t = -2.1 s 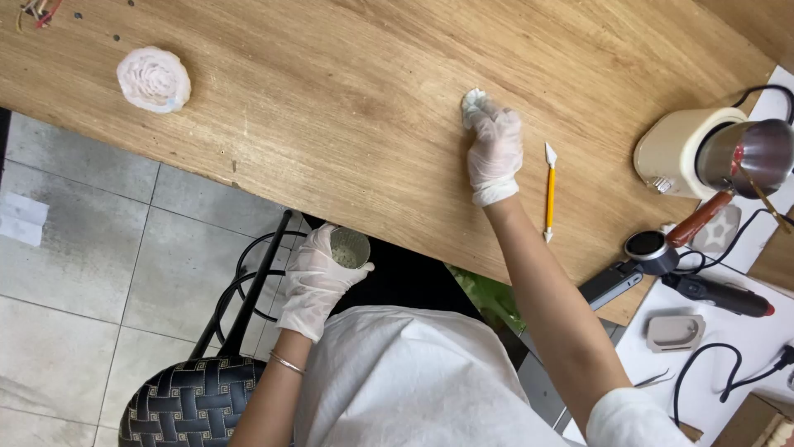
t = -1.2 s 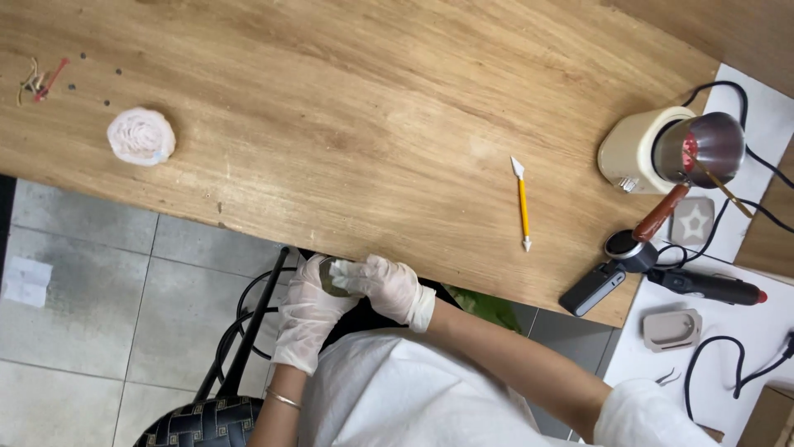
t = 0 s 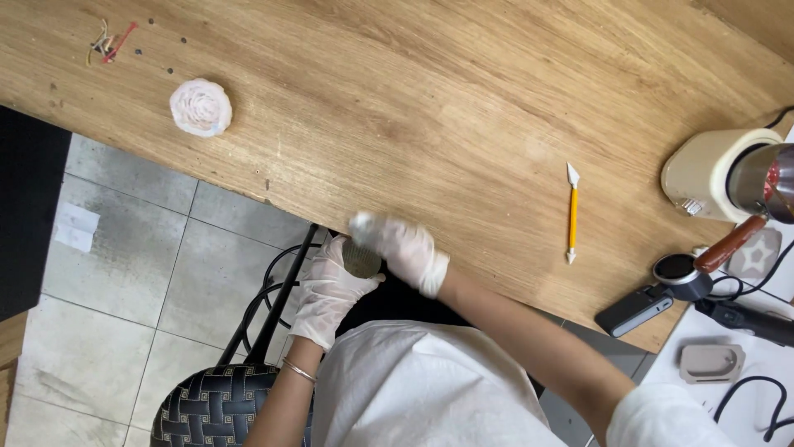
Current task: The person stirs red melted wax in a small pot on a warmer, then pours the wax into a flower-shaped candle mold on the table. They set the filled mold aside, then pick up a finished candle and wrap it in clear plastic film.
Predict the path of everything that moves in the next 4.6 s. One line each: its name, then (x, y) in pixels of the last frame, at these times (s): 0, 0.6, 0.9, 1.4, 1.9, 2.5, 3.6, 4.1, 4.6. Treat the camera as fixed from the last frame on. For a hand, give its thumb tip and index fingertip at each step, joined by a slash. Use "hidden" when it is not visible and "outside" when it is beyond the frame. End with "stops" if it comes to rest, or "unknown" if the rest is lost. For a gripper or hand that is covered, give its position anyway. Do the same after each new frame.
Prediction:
crumpled white tissue: (363, 228) (450, 250) (518, 199) (422, 272) (586, 274) stops
clear plastic cup of wax scraps: (361, 258) (402, 273) (405, 277) (408, 293) (492, 254) (528, 223) stops
gold stirring spoon: (790, 213) (790, 213) (790, 213) (790, 213) (790, 213) outside outside outside (793, 240)
left hand: (383, 279)/(352, 240) (423, 297)/(396, 249) (429, 302)/(401, 257) (442, 329)/(423, 293) (516, 304)/(533, 232) (504, 265)/(504, 162) (364, 231)/(346, 182) (363, 250)/(343, 203) (246, 187)/(158, 131)
right hand: (391, 236)/(354, 229) (468, 269)/(451, 258) (529, 208)/(522, 203) (454, 303)/(447, 300) (638, 319)/(655, 305) outside outside outside (762, 271)/(765, 253)

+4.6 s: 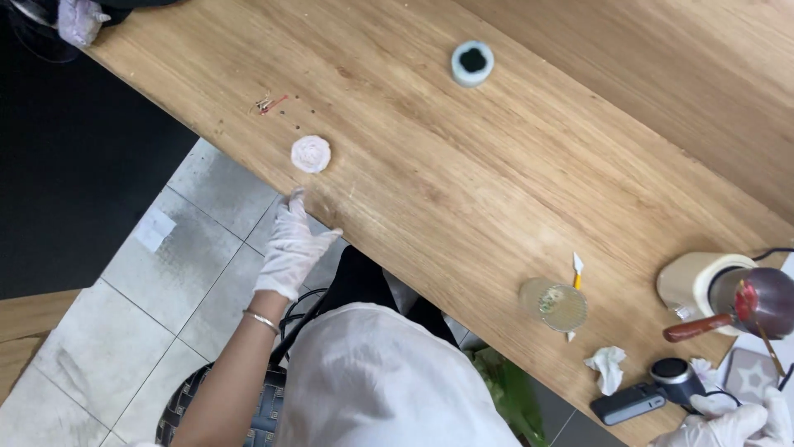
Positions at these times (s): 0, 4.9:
left hand: (340, 233)/(297, 185) (702, 372)/(665, 356)
right hand: (745, 364)/(748, 352) outside

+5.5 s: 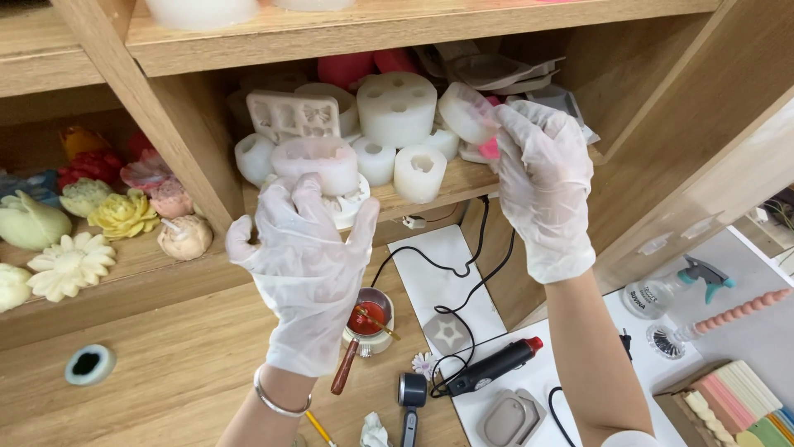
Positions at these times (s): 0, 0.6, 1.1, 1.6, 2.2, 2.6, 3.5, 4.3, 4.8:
gold stirring spoon: (378, 324) (378, 324) (378, 324) (368, 311) (377, 313) (376, 322) (371, 325) (383, 310) (383, 311)
round white flower mold: (349, 205) (344, 210) (237, 378) (261, 383) (258, 392) stops
left hand: (372, 204)/(315, 183) (371, 233)/(298, 192) (231, 384)/(203, 358) (271, 394)/(243, 359) outside/(164, 443) outside outside (368, 372)/(362, 370) (372, 337)/(380, 343)
right hand: (489, 133)/(476, 118) (341, 148)/(328, 123) (422, 305)/(411, 303) (365, 306)/(369, 293) (381, 318)/(377, 313) (384, 320)/(381, 317) (374, 322)/(372, 319) (386, 310)/(382, 309) (392, 307)/(387, 305)

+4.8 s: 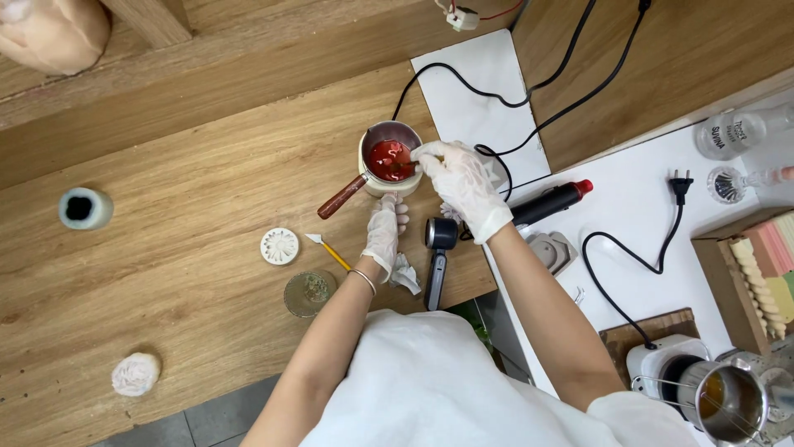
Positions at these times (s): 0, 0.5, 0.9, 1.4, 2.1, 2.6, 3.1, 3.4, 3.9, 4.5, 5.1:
gold stirring spoon: (411, 163) (406, 152) (407, 155) (394, 158) (404, 156) (394, 149) (386, 160) (387, 157) (388, 160) (390, 160) (407, 162)
left hand: (393, 196)/(401, 202) (391, 237)/(401, 240) (352, 189)/(328, 172) (368, 192)/(371, 206) (376, 197)/(383, 218) (375, 197)/(381, 218) (374, 197)/(379, 220) (375, 197)/(378, 220) (376, 196)/(378, 219) (383, 200)/(382, 220) (385, 202)/(383, 223)
right hand: (423, 158)/(415, 157) (412, 157)/(408, 156) (411, 153)/(408, 154) (405, 159)/(398, 159) (407, 151)/(405, 161) (402, 150)/(399, 155) (401, 152)/(394, 163) (402, 150)/(402, 160) (397, 154)/(394, 163) (403, 155)/(401, 162) (408, 158)/(409, 171)

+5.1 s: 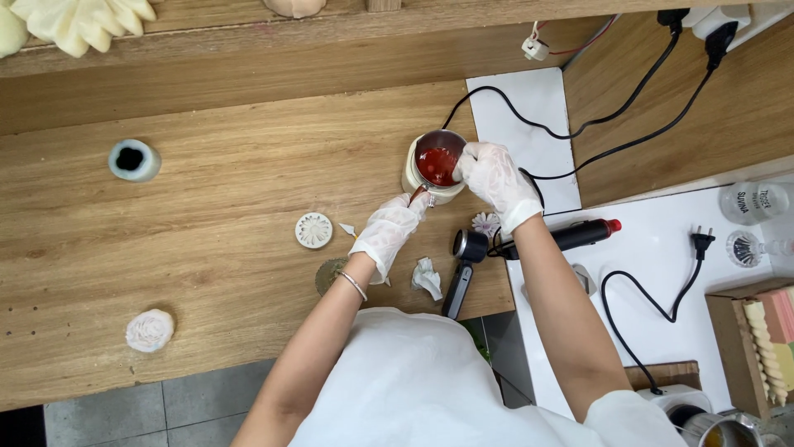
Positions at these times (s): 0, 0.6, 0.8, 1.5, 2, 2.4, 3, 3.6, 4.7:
small steel pot with wooden handle: (440, 159) (437, 154) (437, 157) (439, 156) (396, 172) (328, 201) (304, 209) stops
gold stirring spoon: (458, 159) (446, 155) (449, 164) (461, 166) (428, 177) (363, 216) (351, 231) (359, 223) (348, 218)
left hand: (429, 194)/(419, 216) (425, 191)/(418, 213) (424, 193)/(418, 211) (423, 194)/(415, 205) (378, 223)/(369, 231) (318, 253)/(311, 263) (296, 262)/(287, 270) (293, 267)/(280, 274) (289, 268)/(282, 275)
right hand: (462, 154)/(458, 168) (460, 157)/(454, 172) (463, 154)/(456, 170) (473, 162)/(471, 172) (449, 189)/(435, 172) (367, 222)/(353, 214) (334, 230)/(330, 225) (338, 226)/(339, 217) (323, 216)/(318, 220)

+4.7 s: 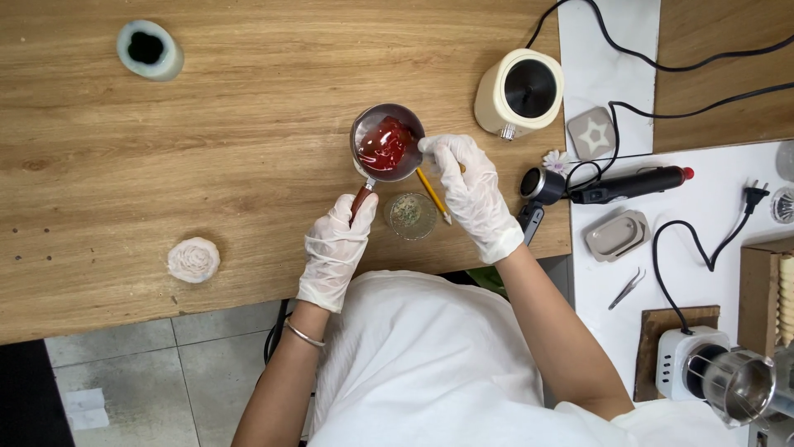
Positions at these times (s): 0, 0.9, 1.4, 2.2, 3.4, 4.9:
crumpled white tissue: (498, 218) (498, 218) (495, 212) (542, 95) hidden (515, 173)
small steel pot with wooden handle: (387, 142) (384, 144) (369, 139) (415, 138) (552, 95) (537, 78)
gold stirring spoon: (416, 147) (423, 156) (740, 107) stops
left hand: (374, 203)/(362, 209) (373, 204)/(361, 211) (365, 194)/(371, 217) (410, 196)/(413, 219) (527, 153)/(518, 179) (513, 130)/(509, 146)
right hand: (438, 152)/(425, 155) (429, 171)/(420, 159) (495, 218)/(495, 199) (543, 99)/(537, 101) (551, 105)/(543, 93) (523, 179)/(511, 155)

